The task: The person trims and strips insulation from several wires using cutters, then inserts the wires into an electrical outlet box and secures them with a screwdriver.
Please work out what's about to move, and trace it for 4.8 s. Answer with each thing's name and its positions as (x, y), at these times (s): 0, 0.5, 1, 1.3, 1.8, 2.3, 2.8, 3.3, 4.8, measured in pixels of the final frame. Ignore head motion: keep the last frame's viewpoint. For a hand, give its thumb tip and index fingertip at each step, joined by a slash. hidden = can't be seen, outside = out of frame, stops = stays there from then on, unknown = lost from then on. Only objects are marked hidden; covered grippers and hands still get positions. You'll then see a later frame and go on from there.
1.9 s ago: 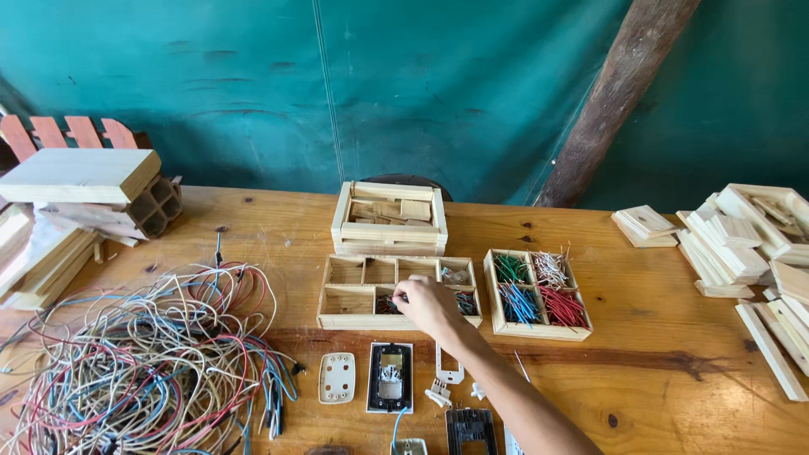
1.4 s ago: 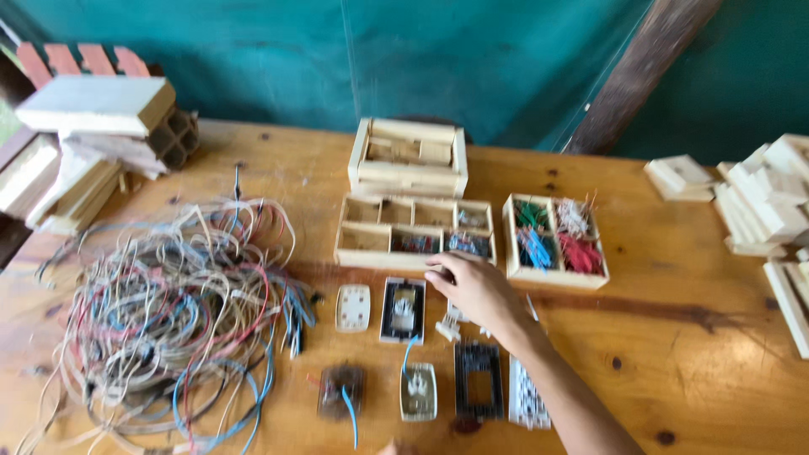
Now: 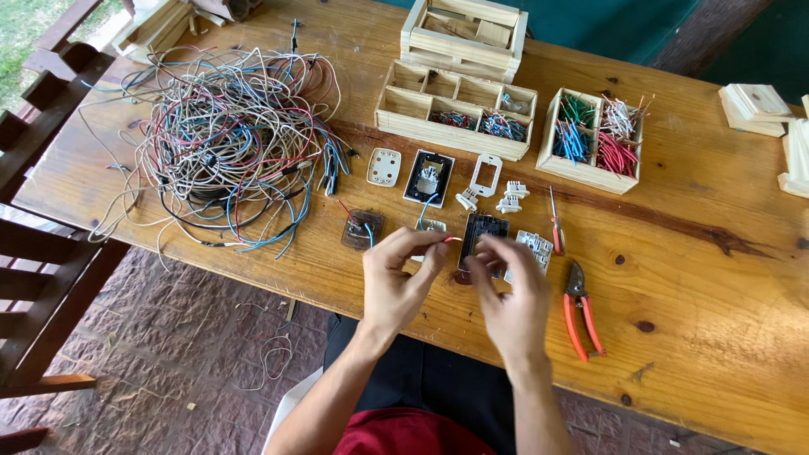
short red wire: (450, 239) (455, 244) (454, 243) (456, 246) (448, 242) (446, 259) (467, 300) (503, 287) (499, 279)
beige outlet box with blue wire: (431, 231) (431, 231) (431, 231) (431, 231) (431, 231) (431, 231) (431, 231) (430, 235) (447, 275)
left hand: (444, 246)/(449, 237) (451, 247)/(457, 242) (452, 245)/(458, 240) (451, 246)/(449, 243) (453, 243)/(444, 241) (443, 249)/(437, 242) (441, 305)/(432, 297) (440, 255)/(414, 221) (453, 299)/(416, 256)
right hand: (474, 258)/(479, 244) (465, 239)/(462, 238) (464, 240)/(464, 238) (462, 240)/(462, 243) (474, 250)/(472, 242) (454, 272)/(445, 273) (465, 306)/(459, 298) (501, 291)/(499, 284) (503, 282)/(508, 280)

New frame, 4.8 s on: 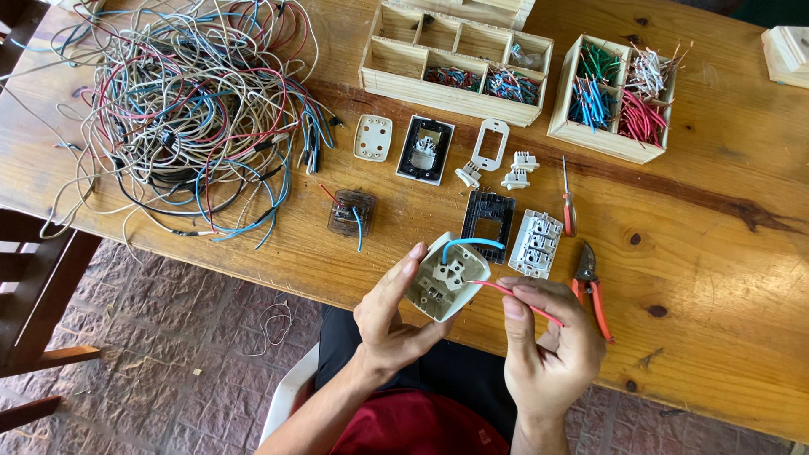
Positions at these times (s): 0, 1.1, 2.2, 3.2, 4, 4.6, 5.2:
short red wire: (508, 293) (502, 295) (498, 303) (495, 276) (494, 261) (489, 238) (461, 232)
left hand: (454, 304)/(411, 263) (446, 317)/(387, 241) (448, 322)/(399, 251) (454, 304)/(414, 255) (454, 303)/(412, 256) (456, 303)/(417, 247) (453, 315)/(427, 243)
right hand: (513, 298)/(519, 294) (510, 306)/(506, 291) (502, 303)/(496, 296) (489, 281)/(489, 269) (487, 258)/(478, 258) (455, 269)/(461, 238) (568, 205)/(581, 202)

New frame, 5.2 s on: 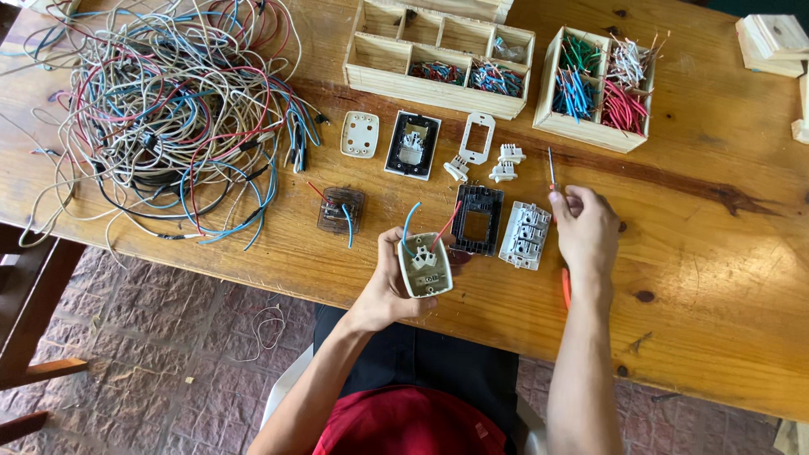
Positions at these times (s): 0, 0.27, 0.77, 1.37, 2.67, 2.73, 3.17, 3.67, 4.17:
short red wire: (447, 224) (452, 214) (419, 215) (422, 219) (423, 227) (424, 228) (429, 230) (414, 231) (415, 231)
beige outlet box with blue wire: (425, 264) (425, 261) (393, 262) (391, 270) (399, 276) (401, 277) (403, 279) (392, 281) (390, 287)
orange-handled screwdriver: (554, 186) (564, 175) (448, 265) (431, 273) (404, 286) (401, 291) (388, 290) (395, 291) (386, 298)
left hand: (443, 307)/(415, 236) (428, 302)/(420, 217) (361, 230)/(402, 228) (366, 242)/(405, 235) (373, 246)/(411, 242) (376, 245)/(413, 243) (374, 246)/(416, 245) (361, 246)/(405, 241) (355, 251)/(402, 247)
right hand: (553, 194)/(566, 191) (561, 189)/(573, 182) (477, 278)/(469, 253) (467, 278)/(444, 259) (447, 300)/(432, 273) (439, 300)/(431, 276) (430, 298)/(428, 281) (430, 299)/(434, 262) (421, 305)/(428, 275)

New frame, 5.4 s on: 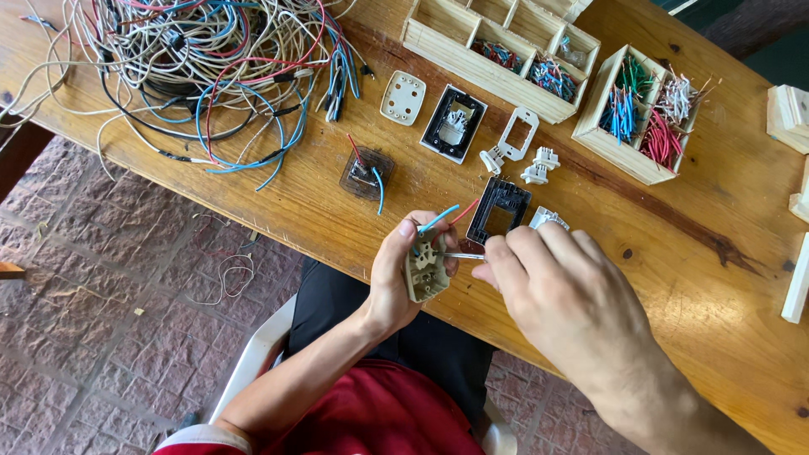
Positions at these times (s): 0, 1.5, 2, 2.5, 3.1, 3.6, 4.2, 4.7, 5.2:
short red wire: (466, 211) (459, 210) (469, 209) (470, 213) (469, 213) (456, 170) (461, 177) (460, 180) (462, 173)
beige outlet box with blue wire: (426, 265) (413, 260) (420, 259) (419, 260) (424, 263) (410, 229) (413, 235) stops
orange-handled screwdriver: (480, 258) (485, 272) (492, 274) (490, 270) (471, 279) (463, 268) (460, 270) (461, 269) (462, 263)
left hand: (410, 226)/(444, 230) (393, 221)/(435, 226) (405, 214)/(446, 225) (404, 213)/(445, 227) (413, 230)/(442, 229) (391, 184)/(433, 190) (397, 188)/(439, 195) (402, 190)/(441, 196) (404, 196)/(436, 194)
right hand: (473, 272)/(499, 254) (511, 298)/(477, 265) (519, 292)/(472, 260) (514, 285)/(478, 263) (488, 286)/(468, 265) (478, 295)/(463, 260) (474, 299)/(459, 260) (476, 297)/(463, 258) (478, 281)/(466, 258)

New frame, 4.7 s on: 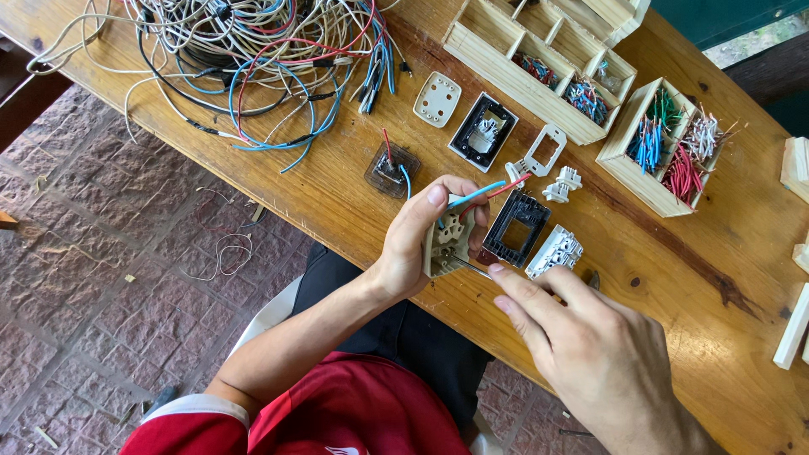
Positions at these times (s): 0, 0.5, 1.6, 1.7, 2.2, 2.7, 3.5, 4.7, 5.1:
orange-handled screwdriver: (490, 277) (497, 271) (494, 280) (514, 275) (515, 287) (515, 284) (528, 298) (526, 296) (518, 291)
left hand: (444, 191)/(480, 202) (445, 197)/(474, 199) (446, 204)/(474, 205) (439, 196)/(472, 205) (433, 194)/(472, 206) (444, 217)/(472, 214) (440, 213)/(470, 207) (433, 203)/(466, 207) (441, 202)/(472, 210)
right hand: (502, 307)/(494, 266) (511, 292)/(502, 267) (504, 310)/(501, 278) (519, 306)/(513, 270) (522, 311)/(500, 276) (507, 303)/(522, 274) (520, 309)/(528, 263) (519, 317)/(543, 270) (533, 308)/(516, 284)

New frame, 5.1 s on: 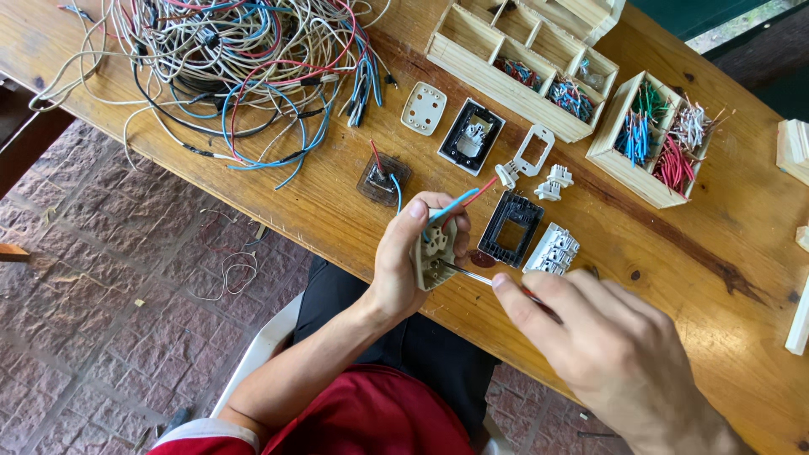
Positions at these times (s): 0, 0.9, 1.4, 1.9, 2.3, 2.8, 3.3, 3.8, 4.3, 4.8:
short red wire: (480, 191) (469, 190) (470, 233) (469, 224) (480, 206) (487, 204) (492, 199) stops
beige outlet box with blue wire: (434, 252) (438, 241) (436, 265) (440, 255) (453, 238) (459, 223) (463, 218) stops
orange-handled screwdriver: (503, 287) (563, 299) (608, 269) (606, 217) stops
left hand: (424, 206)/(457, 211) (425, 210)/(450, 208) (432, 256)/(448, 237) (431, 238)/(449, 230) (441, 209)/(452, 210) (451, 250)/(455, 193) (454, 249)/(453, 194) (450, 245)/(452, 195) (448, 243)/(447, 202) (447, 242)/(447, 201)
right hand: (520, 303)/(501, 281) (572, 296)/(552, 290) (598, 275)/(612, 273) (603, 230)/(620, 222) (472, 259)/(473, 242) (462, 241)/(471, 235) (476, 239)/(475, 235) (476, 245)/(477, 233) (472, 244)/(473, 234) (470, 245)/(473, 232)

